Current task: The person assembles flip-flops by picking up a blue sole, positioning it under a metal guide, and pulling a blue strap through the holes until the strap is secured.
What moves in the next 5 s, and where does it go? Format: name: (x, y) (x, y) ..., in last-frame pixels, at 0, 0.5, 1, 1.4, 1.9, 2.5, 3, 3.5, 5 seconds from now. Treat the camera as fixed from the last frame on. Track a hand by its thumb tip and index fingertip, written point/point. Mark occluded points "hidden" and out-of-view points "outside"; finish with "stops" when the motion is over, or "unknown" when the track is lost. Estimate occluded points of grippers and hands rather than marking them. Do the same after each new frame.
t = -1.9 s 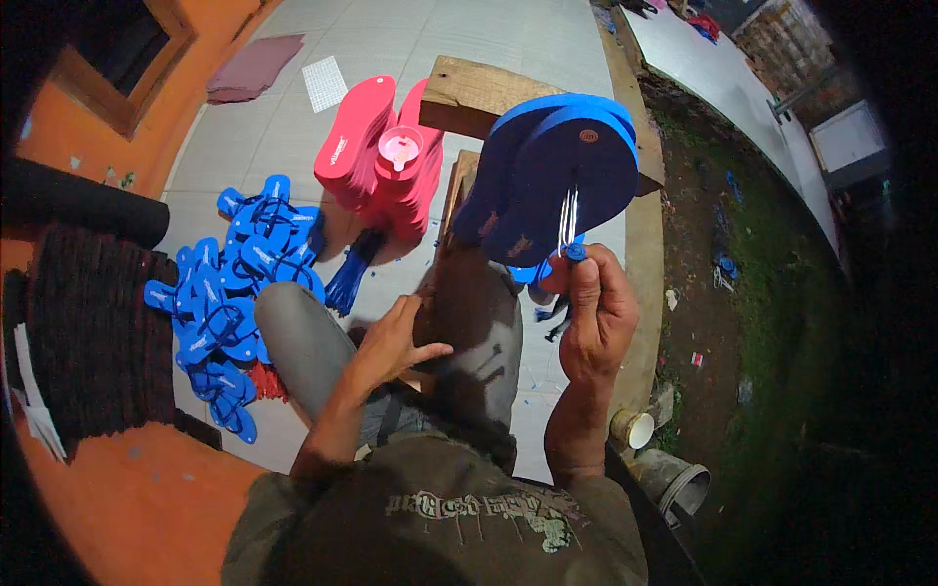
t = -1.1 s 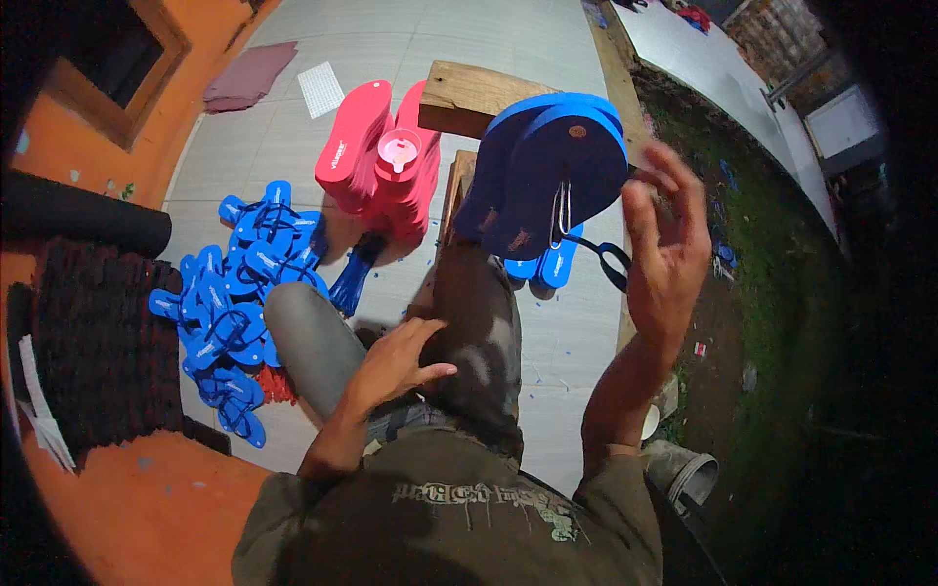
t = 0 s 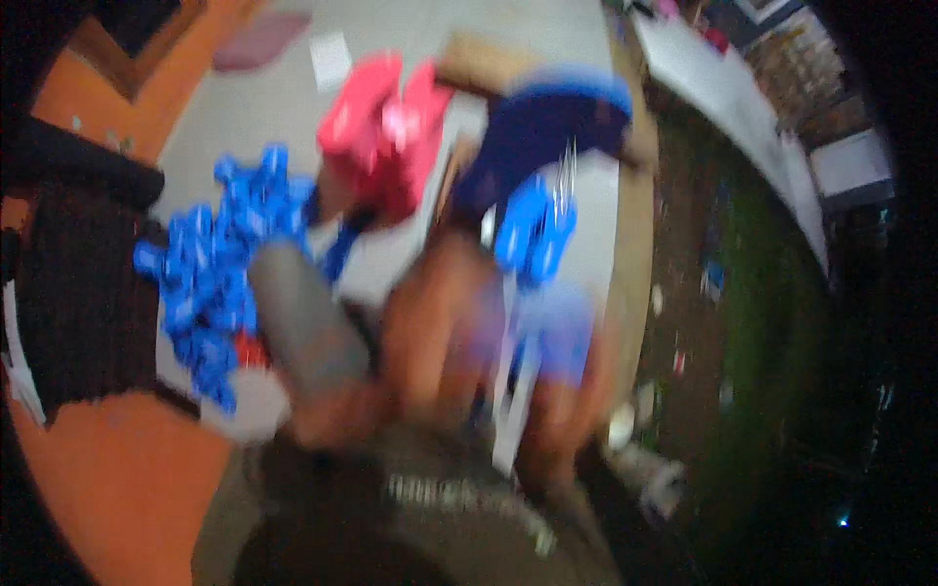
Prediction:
blue flip-flop sole: (528, 334) (461, 315) (466, 276) (505, 294) (537, 187) (496, 154) (496, 154) (515, 140) (505, 174)
blue flip-flop strap: (520, 396) (488, 388) (496, 313) (503, 232) (473, 271) (451, 300) (442, 248) (486, 236) hidden
left hand: (541, 202)/(518, 179) (392, 347)/(377, 329) (462, 293)/(456, 256) (483, 272)/(506, 241) (506, 191)/(481, 135) (436, 301)/(435, 293) (310, 207)/(332, 211) (526, 86)/(498, 73) (518, 97)/(522, 112)
right hand: (563, 289)/(571, 267) (527, 287)/(530, 276) (466, 288)/(475, 252) (522, 283)/(534, 246) (554, 177)/(555, 202) (448, 332)/(450, 320) (590, 299)/(576, 286) (533, 189)/(514, 202) (562, 140)/(551, 135)

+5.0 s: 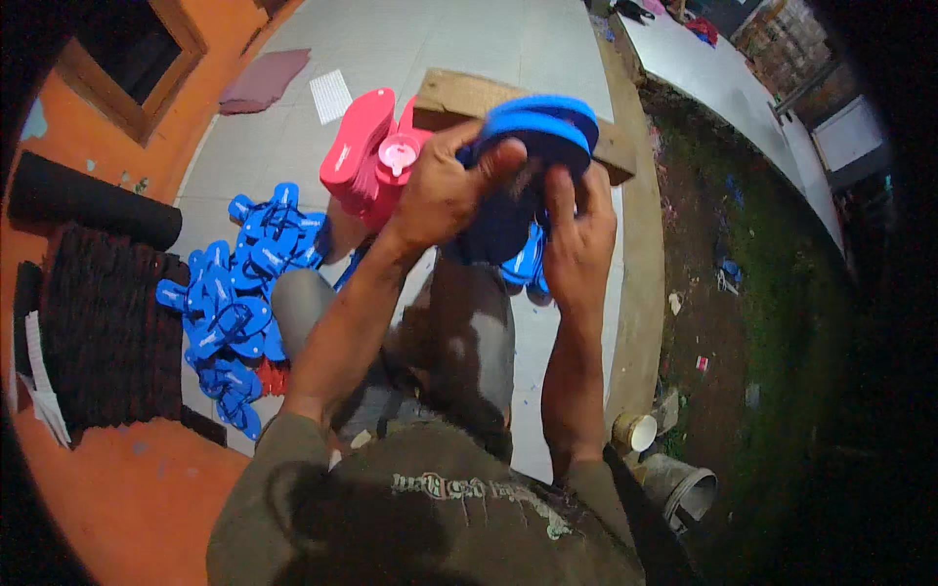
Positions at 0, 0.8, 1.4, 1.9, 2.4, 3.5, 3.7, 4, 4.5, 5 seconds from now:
blue flip-flop sole: (520, 188) (510, 304) (507, 230) (543, 232) (554, 122) (533, 118) (540, 115) (543, 117) (543, 132) (520, 254)
blue flip-flop strap: hidden hidden (476, 177) (502, 108) (455, 74) outside (508, 36) (517, 45) (486, 58) (473, 214)
left hand: (511, 136)/(524, 139) (487, 215)/(472, 222) (492, 209)/(485, 184) (496, 171)/(503, 136) (493, 162)/(464, 149) (470, 119)/(468, 120) (510, 149)/(500, 144) (513, 142)/(483, 161) (516, 79)/(504, 72) (492, 214)/(488, 183)
right hand: (559, 166)/(555, 157) (516, 246)/(516, 240) (504, 227)/(519, 212) (540, 169)/(559, 156) (543, 80)/(565, 68) (543, 87)/(564, 73) (544, 87)/(566, 72) (540, 91)/(558, 72) (543, 105)/(551, 89) (537, 209)/(548, 194)

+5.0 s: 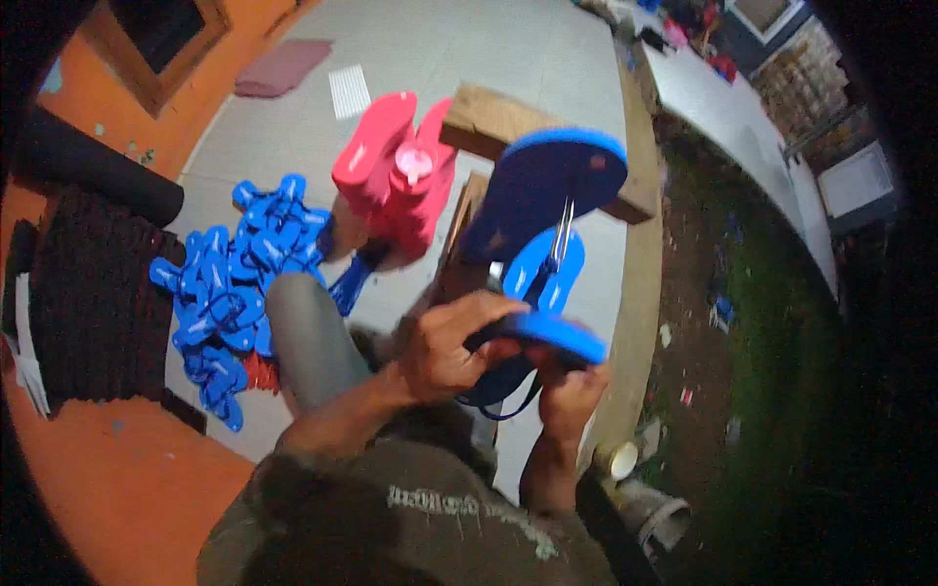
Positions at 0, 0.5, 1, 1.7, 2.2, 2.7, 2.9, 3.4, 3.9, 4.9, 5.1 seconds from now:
blue flip-flop sole: (528, 349) (506, 346) (464, 382) (313, 308) (405, 360) stops
blue flip-flop sole: (539, 188) (539, 188) (539, 188) (539, 188) (539, 188) (539, 188) (544, 181) (548, 180) (522, 265) (479, 302) (414, 279)
blue flip-flop strap: (510, 406) (465, 408) (430, 411) (315, 311) (418, 367) hidden hidden hidden hidden hidden hidden
blue flip-flop strap: hidden hidden hidden hidden (462, 343) (486, 243) (381, 277) (415, 341) (438, 355) (468, 372) (401, 385)
left hand: (513, 340)/(513, 305) (484, 360)/(462, 350) (439, 405)/(425, 410) (290, 289)/(276, 273) (417, 318)/(410, 311) (481, 252)/(480, 255) (536, 266)/(524, 261) (551, 235)/(520, 277) (525, 231)/(512, 218) (424, 337)/(448, 345) (404, 273)/(416, 261)
right hand: (553, 325)/(565, 310) (501, 351)/(515, 331) (483, 354)/(490, 340) (427, 344)/(437, 337) (449, 351)/(465, 348) (584, 251)/(603, 235) (585, 157)/(607, 138) (575, 166)/(581, 167) (563, 242)/(561, 234) (537, 332)/(547, 319) (500, 352)/(529, 323)

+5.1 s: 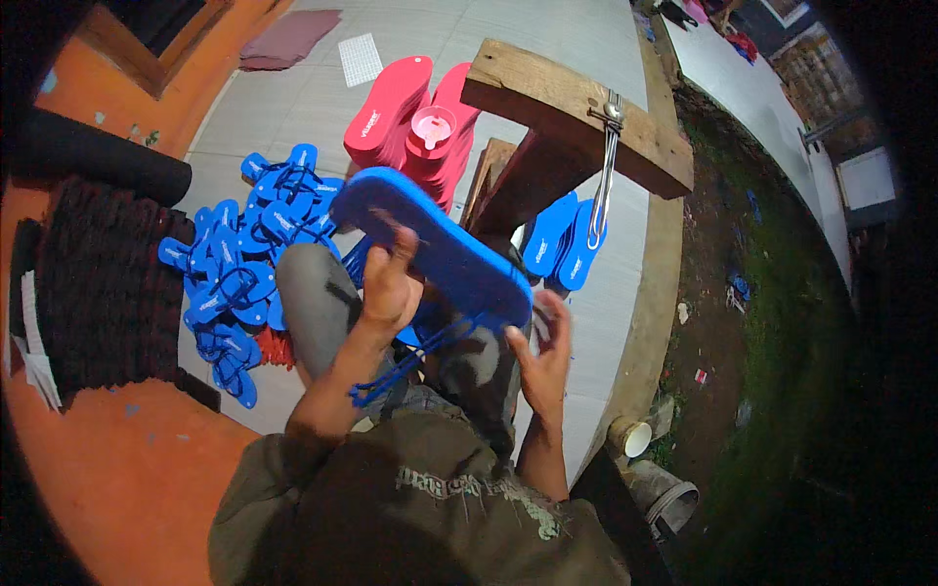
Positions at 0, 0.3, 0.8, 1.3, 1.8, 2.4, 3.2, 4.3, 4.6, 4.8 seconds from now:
blue flip-flop sole: (432, 246) (533, 337) (552, 335) (569, 154) (569, 154) (573, 145) (563, 148) (582, 302) (591, 320) (635, 224)
blue flip-flop strap: (418, 359) (463, 320) (574, 220) (524, 255) (493, 277) (554, 264) (533, 267) (564, 172) (575, 169) (603, 303)
left hand: (420, 239)/(434, 227) (528, 311)/(547, 282) (553, 281)/(573, 250) (505, 203)/(473, 192) (442, 313)/(452, 292) (588, 100)/(569, 61) (641, 93)/(595, 98) (563, 250)/(580, 214) (577, 231)/(576, 199) (601, 174)/(596, 151)
right hand: (522, 325)/(553, 294) (566, 317)/(573, 282) (604, 291)/(600, 261) (528, 243)/(534, 240) (533, 341)/(533, 329) (613, 223)/(595, 213) (598, 237)/(567, 256) (613, 248)/(632, 236) (620, 234)/(640, 207) (621, 198)/(656, 159)

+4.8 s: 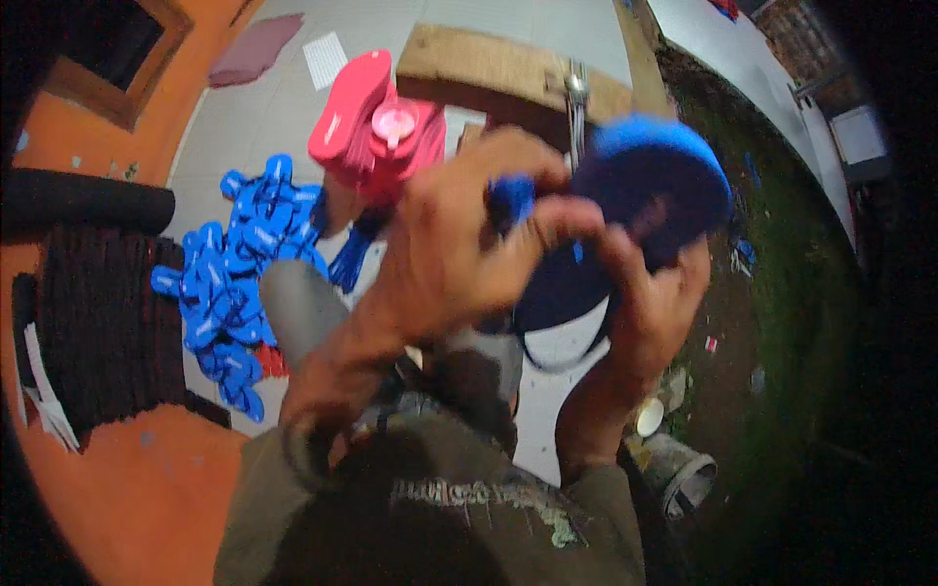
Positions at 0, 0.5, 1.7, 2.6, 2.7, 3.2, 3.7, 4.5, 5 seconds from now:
blue flip-flop sole: (406, 353) (406, 353) (406, 353) (406, 353) (406, 353) (406, 353) (406, 353) (464, 266) (477, 339)
blue flip-flop sole: (616, 227) (556, 130) (575, 130) (570, 171) (585, 163) (553, 245) (493, 231) (315, 226) (457, 301)
blue flip-flop strap: hidden hidden hidden hidden hidden hidden hidden (470, 279) (501, 343)
blue flip-flop strap: (557, 359) (477, 101) (492, 179) (517, 247) (544, 244) (530, 327) (455, 222) (291, 236) (460, 312)
left hand: (552, 219)/(548, 189) (535, 76)/(500, 76) (497, 181)/(485, 197) (541, 109)/(537, 106) (576, 89)/(571, 87) (507, 248)/(525, 180) (390, 227)/(390, 207) (208, 203)/(228, 194) (442, 249)/(435, 246)
right hand: (580, 237)/(623, 184) (594, 76)/(618, 70) (576, 89)/(590, 64) (578, 145)/(601, 107) (585, 151)/(608, 118) (549, 274)/(569, 235) (548, 203)/(543, 186) (496, 235)/(514, 223) (508, 344)/(535, 300)

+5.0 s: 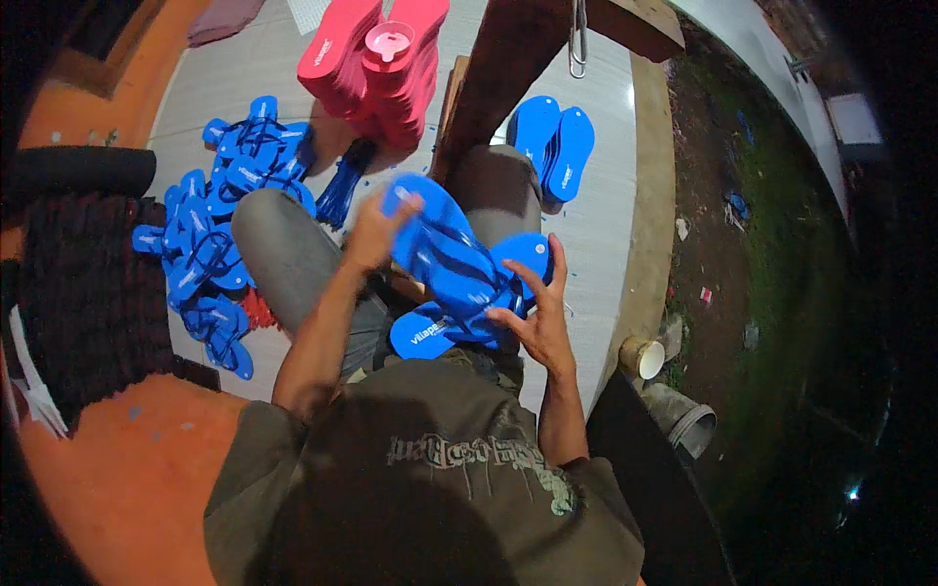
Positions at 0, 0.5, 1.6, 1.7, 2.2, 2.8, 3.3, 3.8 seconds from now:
blue flip-flop sole: (472, 297) (215, 238) hidden hidden hidden hidden hidden hidden
blue flip-flop sole: (447, 261) (228, 202) hidden hidden hidden hidden hidden hidden
blue flip-flop strap: (495, 300) (203, 231) hidden hidden hidden hidden hidden hidden
blue flip-flop strap: (451, 271) (224, 211) hidden hidden hidden hidden hidden hidden
blue flip-flop sole: (533, 132) (533, 132) (528, 208) (538, 192) (590, 125) (562, 9) stops
blue flip-flop sole: (570, 152) (570, 152) (570, 152) (570, 152) (570, 152) (543, 203) (515, 251) (573, 178)
left hand: (430, 209)/(423, 207) (176, 265)/(190, 245) (513, 201)/(509, 167) (517, 192)/(529, 148) (564, 100)/(543, 35) (429, 222)/(414, 212) (527, 210)/(508, 189) (516, 157)/(548, 118)
right hand: (502, 301)/(527, 256) (537, 161)/(553, 158) (549, 200)/(556, 169) (569, 191)/(582, 156) (611, 94)/(666, 71) (554, 170)/(586, 171) (521, 268)/(557, 237) (619, 169)/(604, 142)

